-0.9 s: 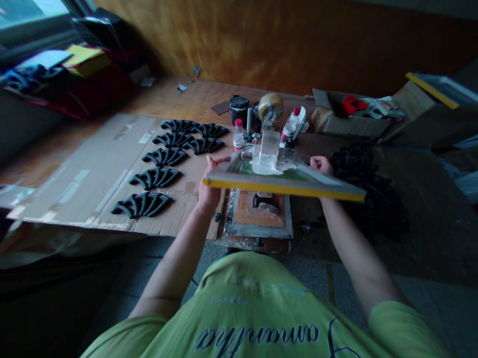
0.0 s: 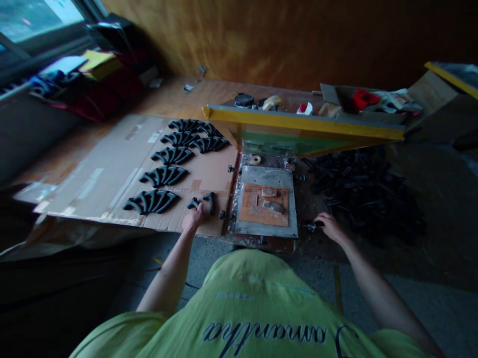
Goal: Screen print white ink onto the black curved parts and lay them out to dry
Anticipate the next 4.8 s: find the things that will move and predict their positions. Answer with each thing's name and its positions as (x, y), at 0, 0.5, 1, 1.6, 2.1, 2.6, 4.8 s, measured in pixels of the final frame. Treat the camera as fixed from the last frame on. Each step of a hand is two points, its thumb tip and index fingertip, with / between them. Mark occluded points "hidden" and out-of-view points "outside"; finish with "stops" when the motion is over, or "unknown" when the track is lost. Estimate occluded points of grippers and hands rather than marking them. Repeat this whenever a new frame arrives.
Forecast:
screen printing frame with green mesh: (288, 137) (288, 137) (271, 192) (265, 198) (266, 197) (286, 150) (266, 197)
clear squeegee: (274, 144) (274, 144) (274, 144) (267, 204) (265, 193) (274, 131) (274, 131)
black curved part: (317, 224) (265, 201) hidden hidden hidden (191, 207) (191, 207)
right hand: (323, 224)/(314, 221) (272, 200)/(265, 198) (300, 178)/(295, 174) (275, 207)/(270, 209) (265, 200)/(262, 195) (294, 178)/(297, 182) (286, 173)/(288, 160)

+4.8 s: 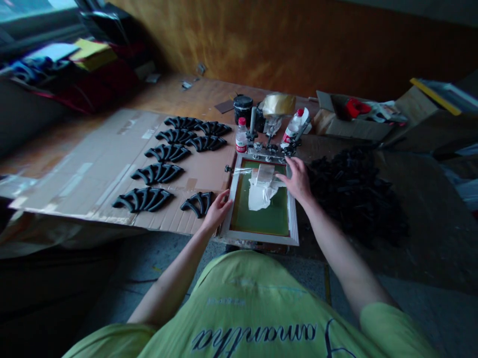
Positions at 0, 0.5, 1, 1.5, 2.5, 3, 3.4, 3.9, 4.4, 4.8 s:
screen printing frame with green mesh: (262, 198) (260, 198) (261, 198) (286, 140) (290, 140) (290, 140) (282, 166) (261, 198) stops
clear squeegee: (265, 176) (264, 205) (260, 186) hidden hidden hidden (273, 143) (258, 182) (260, 196) (259, 182)
black curved part: hidden hidden hidden (264, 200) hidden hidden (183, 208) stops
black curved part: hidden hidden hidden hidden (322, 212) (257, 201) (265, 201) hidden hidden hidden
left hand: (234, 200)/(231, 193) (235, 203)/(232, 197) (235, 202)/(232, 195) (221, 133)/(234, 139) unknown
right hand: (283, 175)/(285, 162) (268, 206)/(265, 209) (261, 194)/(259, 187) (280, 189)/(284, 191) (321, 207)/(321, 207) (248, 205)/(252, 193) (290, 188)/(289, 186) (263, 187)/(263, 184) (266, 202)/(263, 204) (260, 190)/(258, 180)

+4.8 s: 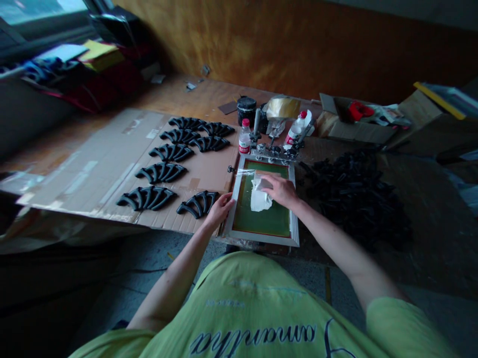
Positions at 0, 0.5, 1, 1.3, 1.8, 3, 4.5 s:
screen printing frame with green mesh: (264, 199) (291, 149) (296, 141) (296, 141) (296, 141) (296, 141) (263, 199)
clear squeegee: (262, 183) hidden hidden hidden hidden (281, 135) (262, 182)
black curved part: (214, 198) (214, 198) (214, 198) (214, 198) (214, 198) (218, 156) (220, 161)
black curved part: (205, 201) (205, 201) (205, 201) (205, 201) (205, 201) (212, 156) (214, 161)
black curved part: (196, 204) (196, 204) (196, 204) (196, 204) (196, 204) (202, 153) (207, 160)
black curved part: (187, 208) (187, 208) (187, 208) (187, 208) (187, 208) (195, 155) (201, 160)
black curved part: hidden (266, 201) (242, 202) (183, 212) (181, 213) (190, 162) (193, 163)
black curved part: hidden hidden hidden hidden (319, 200) (260, 197) hidden
left hand: (235, 199)/(235, 195) (224, 141)/(239, 147) (252, 202)/(253, 210) (194, 207)/(199, 213) (189, 211)/(184, 219) (217, 169)/(210, 164) (239, 200)/(234, 189)
right hand: (263, 191)/(260, 181) (281, 193)/(285, 195) (257, 210)/(258, 210) (314, 210)/(316, 209) (314, 203)/(319, 192) (268, 201)/(262, 199) (266, 188)/(266, 182)

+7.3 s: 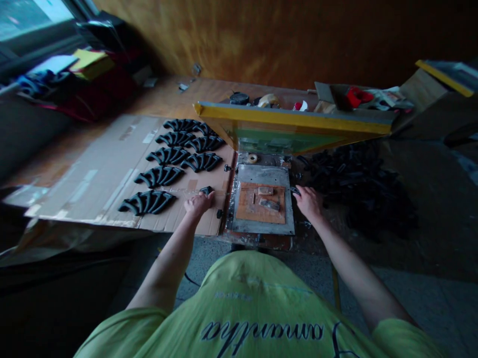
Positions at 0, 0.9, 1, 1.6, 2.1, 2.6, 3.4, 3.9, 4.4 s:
screen printing frame with green mesh: (281, 134) (263, 196) (262, 196) (263, 196) (269, 192) (287, 132) (295, 134) (290, 134) (263, 197)
clear squeegee: hidden (255, 175) (251, 178) (252, 200) (252, 166) stops
black curved part: (296, 191) hidden hidden hidden hidden (262, 194) (199, 195) stops
black curved part: hidden hidden hidden (315, 210) (315, 210) (315, 210) (316, 206) (258, 198) hidden
left hand: (217, 191)/(210, 196) (234, 202)/(230, 192) (235, 203)/(231, 193) (234, 202)/(232, 195) (222, 183)/(229, 187) (226, 161)/(238, 162) (207, 198)/(201, 205) (213, 127)/(230, 133) (234, 199)/(230, 190)
right hand: (295, 195)/(295, 189) (270, 175)/(271, 161) (262, 183)/(262, 177) (266, 202)/(262, 202) (288, 155)/(289, 147) (269, 196)/(271, 197) (308, 207)/(314, 209) (263, 198)/(257, 196) (282, 171)/(284, 159)

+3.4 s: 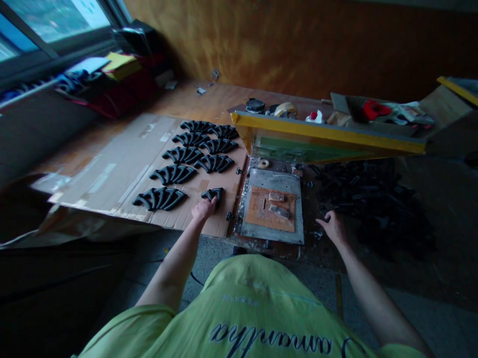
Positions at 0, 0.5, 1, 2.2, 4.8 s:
screen printing frame with green mesh: (310, 142) (304, 142) (271, 202) stops
black curved part: (327, 217) (269, 204) hidden hidden (205, 199)
left hand: (217, 199)/(211, 206) (236, 132)/(250, 138) (246, 203)/(241, 193) (244, 195)/(243, 190) (245, 201)/(242, 193)
right hand: (318, 216)/(324, 220) (273, 204)/(267, 202) (296, 179)/(299, 167) (286, 171)/(288, 155) (302, 182)/(305, 171)

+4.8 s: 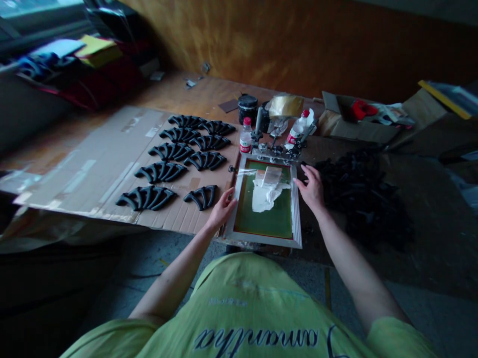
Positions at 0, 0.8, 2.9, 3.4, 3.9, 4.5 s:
screen printing frame with green mesh: (265, 200) (264, 199) (292, 139) (297, 140) (279, 172) (264, 200)
clear squeegee: (272, 177) (266, 201) hidden hidden (270, 178) (267, 198)
black curved part: hidden hidden (309, 189) (261, 202) hidden hidden
right hand: (294, 179)/(298, 169) (270, 205)/(265, 206) (305, 198)/(304, 189) (257, 210)/(259, 198) (277, 178)/(281, 166) (270, 204)/(268, 204)

